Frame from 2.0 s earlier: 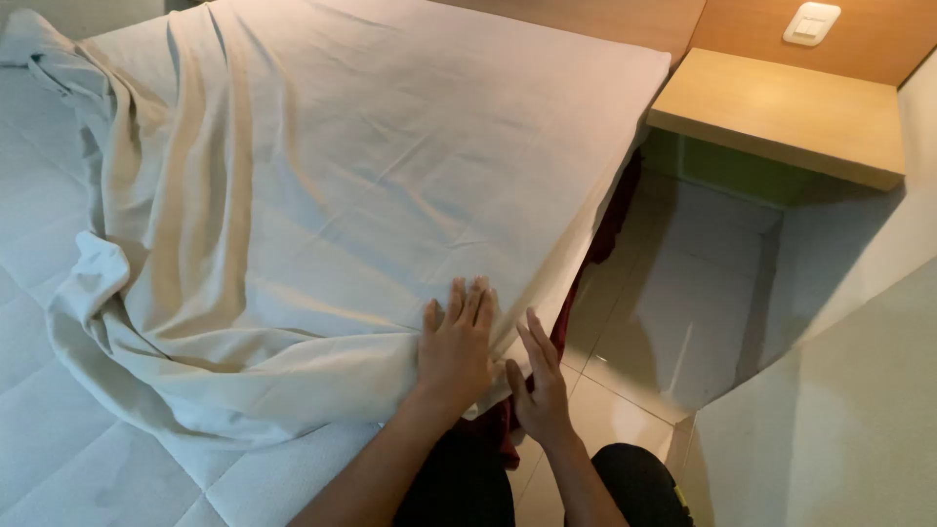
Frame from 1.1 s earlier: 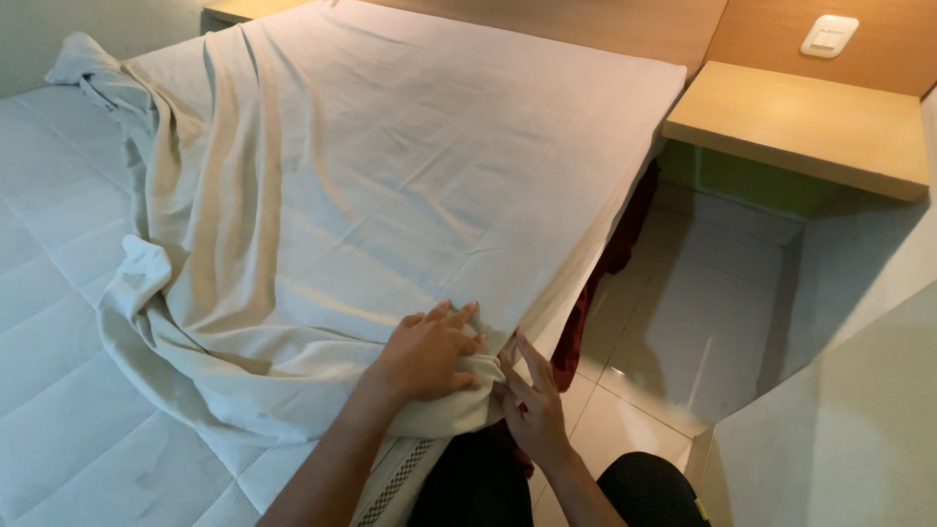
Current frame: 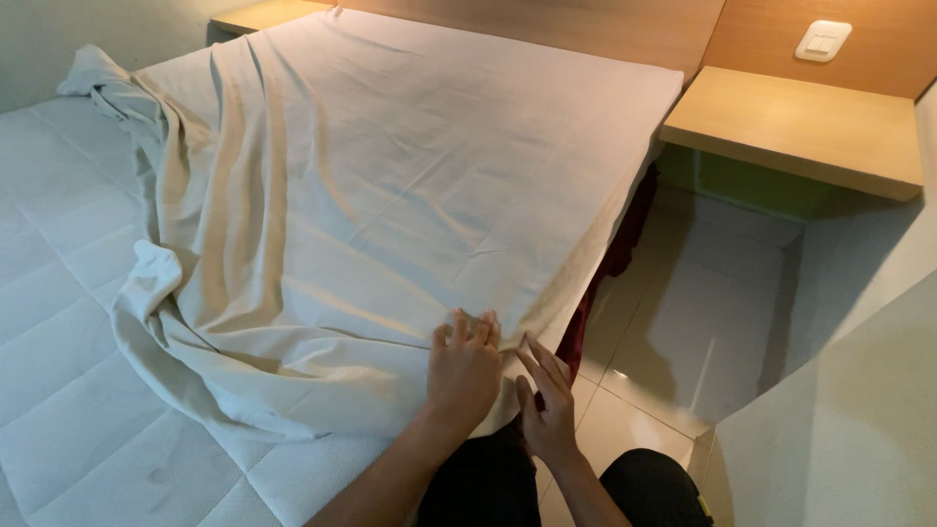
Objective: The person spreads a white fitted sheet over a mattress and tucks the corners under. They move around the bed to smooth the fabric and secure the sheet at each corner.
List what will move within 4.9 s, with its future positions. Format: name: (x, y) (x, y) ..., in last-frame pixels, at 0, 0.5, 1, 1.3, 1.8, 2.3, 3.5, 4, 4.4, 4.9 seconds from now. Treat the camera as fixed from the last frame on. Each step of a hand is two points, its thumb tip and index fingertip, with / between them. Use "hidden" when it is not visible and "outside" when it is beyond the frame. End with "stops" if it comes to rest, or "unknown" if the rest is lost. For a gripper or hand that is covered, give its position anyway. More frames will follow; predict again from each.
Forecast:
white fitted sheet: (370, 190) (370, 192) (371, 192) (374, 192) (373, 195) (371, 186) (373, 174) (377, 175) (385, 177) (372, 178)
left hand: (492, 356)/(490, 318) (484, 373)/(486, 347) (480, 358)/(481, 334) (456, 335)/(466, 323) (462, 337)/(466, 324) (462, 350)/(466, 309) (441, 413)/(467, 318) (439, 361)/(468, 336) (430, 382)/(453, 376) (426, 337)/(419, 304)
right hand: (517, 377)/(518, 349) (518, 375)/(528, 342) (509, 378)/(525, 340) (513, 377)/(526, 339) (497, 360)/(501, 326) (490, 336)/(486, 319) (451, 419)/(476, 319) (463, 370)/(471, 324) (462, 385)/(454, 366) (452, 339)/(451, 313)

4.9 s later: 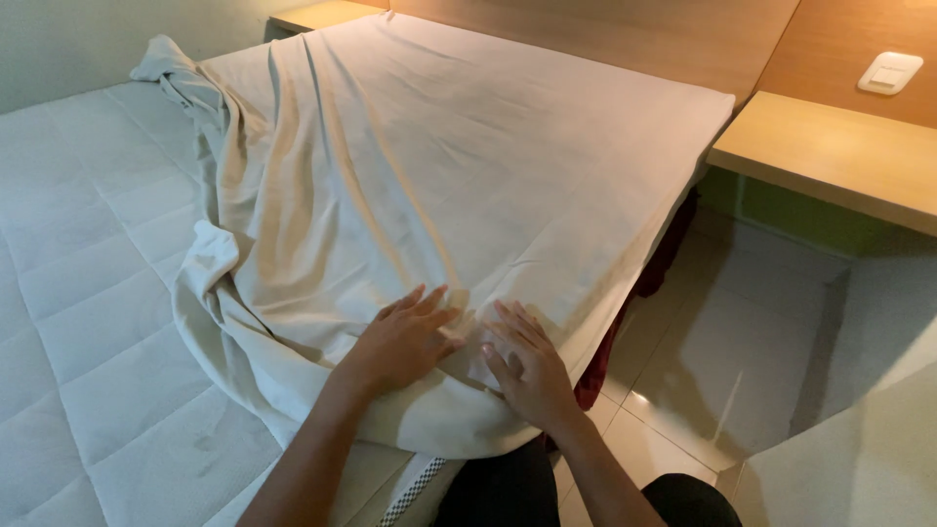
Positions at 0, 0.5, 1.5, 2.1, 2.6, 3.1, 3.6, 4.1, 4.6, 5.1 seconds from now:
white fitted sheet: (419, 181) (416, 170) (420, 164) (423, 128) (416, 155) (412, 167) (415, 171) (416, 177) (407, 191) (399, 200)
left hand: (459, 346)/(454, 311) (449, 341)/(444, 301) (456, 241)/(446, 216) (451, 229)/(443, 199) (456, 253)/(449, 216) (458, 262)/(451, 222) (459, 263)/(452, 223) (460, 266)/(454, 226) (453, 262)/(443, 225) (410, 288)/(404, 257)
right hand: (486, 350)/(486, 323) (459, 282)/(463, 252) (461, 239)/(472, 214) (467, 220)/(477, 188) (475, 234)/(483, 200) (478, 237)/(484, 203) (480, 242)/(487, 207) (479, 241)/(487, 207) (464, 260)/(475, 227) (443, 317)/(466, 282)

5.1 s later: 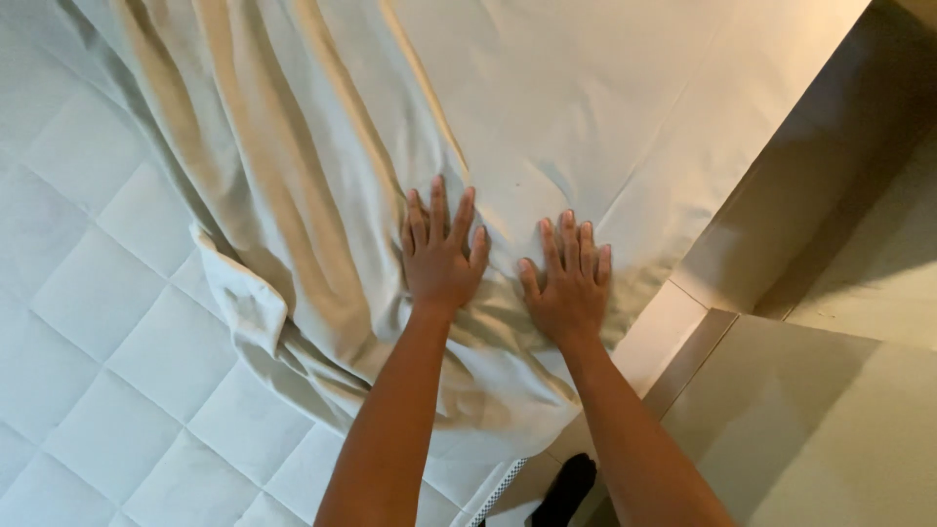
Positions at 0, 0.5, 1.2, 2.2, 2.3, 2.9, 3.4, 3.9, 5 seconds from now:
white fitted sheet: (454, 102) (458, 98) (452, 95) (415, 121) (410, 126) (406, 165) (408, 151) (409, 159) (385, 151)
left hand: (481, 231)/(469, 190) (452, 279)/(430, 237) (439, 442)/(438, 347) (373, 404)/(404, 375) (376, 406)/(400, 374) (397, 410)/(405, 364) (401, 409)/(409, 362) (404, 406)/(410, 362) (406, 399)/(408, 356)
right hand: (524, 265)/(547, 221) (519, 294)/(549, 247) (482, 348)/(519, 290) (428, 426)/(416, 370) (422, 425)/(413, 373) (403, 426)/(414, 378) (405, 419)/(419, 372) (405, 421)/(420, 375) (409, 398)/(419, 359)

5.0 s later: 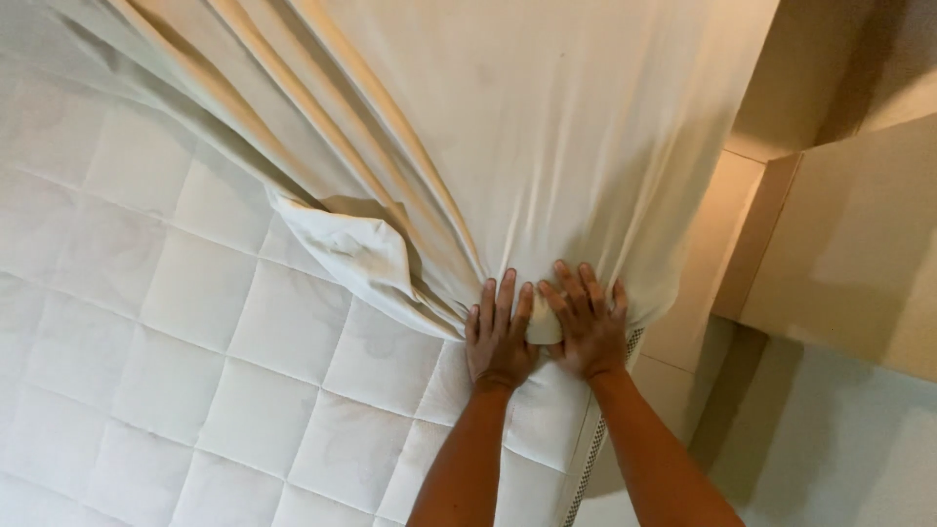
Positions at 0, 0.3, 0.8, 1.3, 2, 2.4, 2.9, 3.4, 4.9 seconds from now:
white fitted sheet: (461, 95) (472, 91) (480, 111) (460, 124) (437, 106) (434, 120) (434, 111) (439, 125) (446, 122)
left hand: (535, 328)/(529, 285) (528, 342)/(530, 293) (465, 279)/(481, 243) (446, 300)/(458, 268) (440, 343)/(447, 306) (442, 330)/(446, 298) (443, 361)/(454, 327) (483, 338)/(505, 303) (474, 362)/(504, 326)
right hand: (543, 321)/(545, 282) (543, 332)/(549, 291) (538, 348)/(549, 300) (526, 343)/(547, 290) (501, 324)/(507, 267) (511, 280)/(507, 257) (527, 342)/(520, 306) (513, 340)/(517, 302) (541, 325)/(534, 286)

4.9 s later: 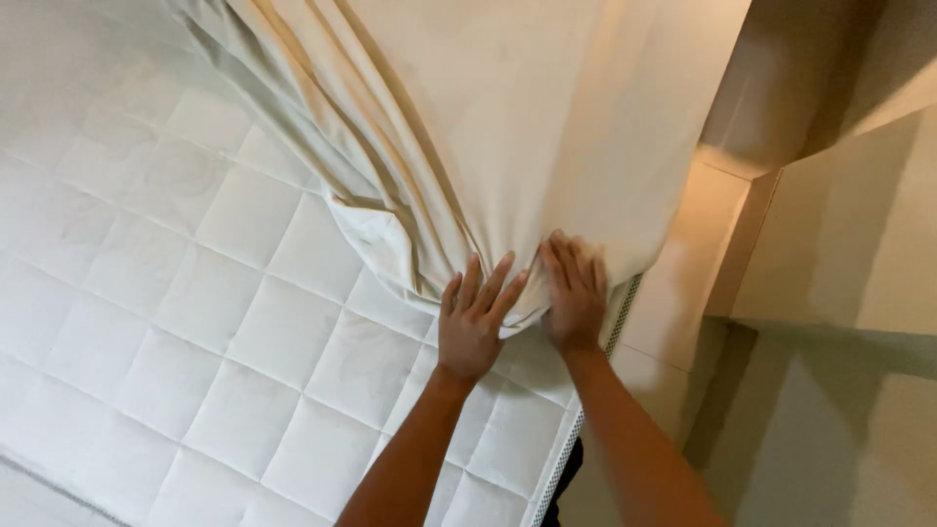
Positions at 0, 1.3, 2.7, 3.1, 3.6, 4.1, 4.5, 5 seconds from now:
white fitted sheet: (476, 91) (493, 120) (504, 148) (518, 171) (508, 192) (498, 190) (509, 210) (496, 179)
left hand: (493, 309)/(521, 272) (528, 337)/(519, 273) (536, 334)/(524, 272) (538, 320)/(533, 275) (515, 358)/(513, 321) (516, 421)/(516, 371) (514, 416)/(515, 365) (503, 418)/(511, 386)
right hand: (554, 281)/(548, 243) (585, 317)/(597, 281) (585, 305)/(600, 277) (582, 308)/(598, 281) (576, 323)/(564, 283) (576, 373)/(563, 326) (558, 364)/(565, 323) (584, 388)/(567, 345)

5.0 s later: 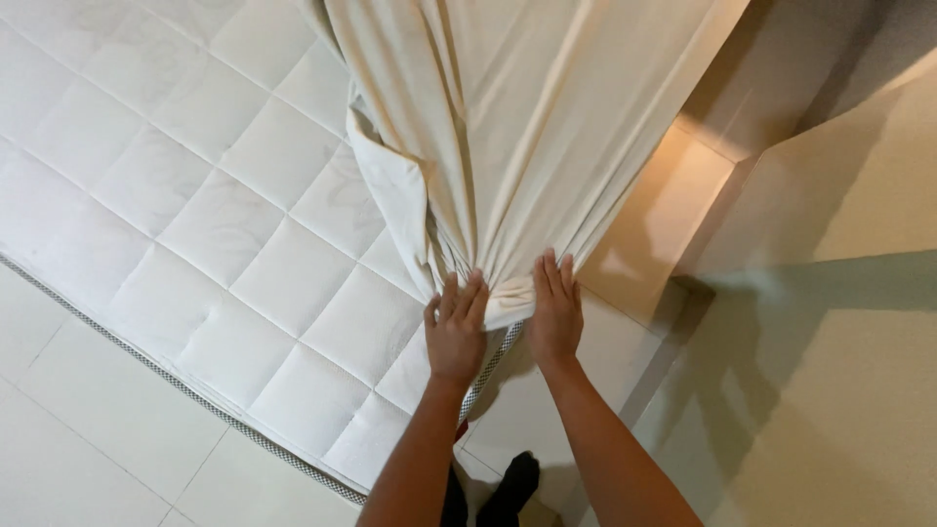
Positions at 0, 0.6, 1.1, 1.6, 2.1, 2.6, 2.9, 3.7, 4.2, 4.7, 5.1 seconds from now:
white fitted sheet: (509, 88) outside outside stops
left hand: (469, 311)/(482, 284) (439, 416)/(422, 362) outside unknown
right hand: (545, 301)/(539, 259) (517, 381)/(528, 325) outside/(550, 410) unknown

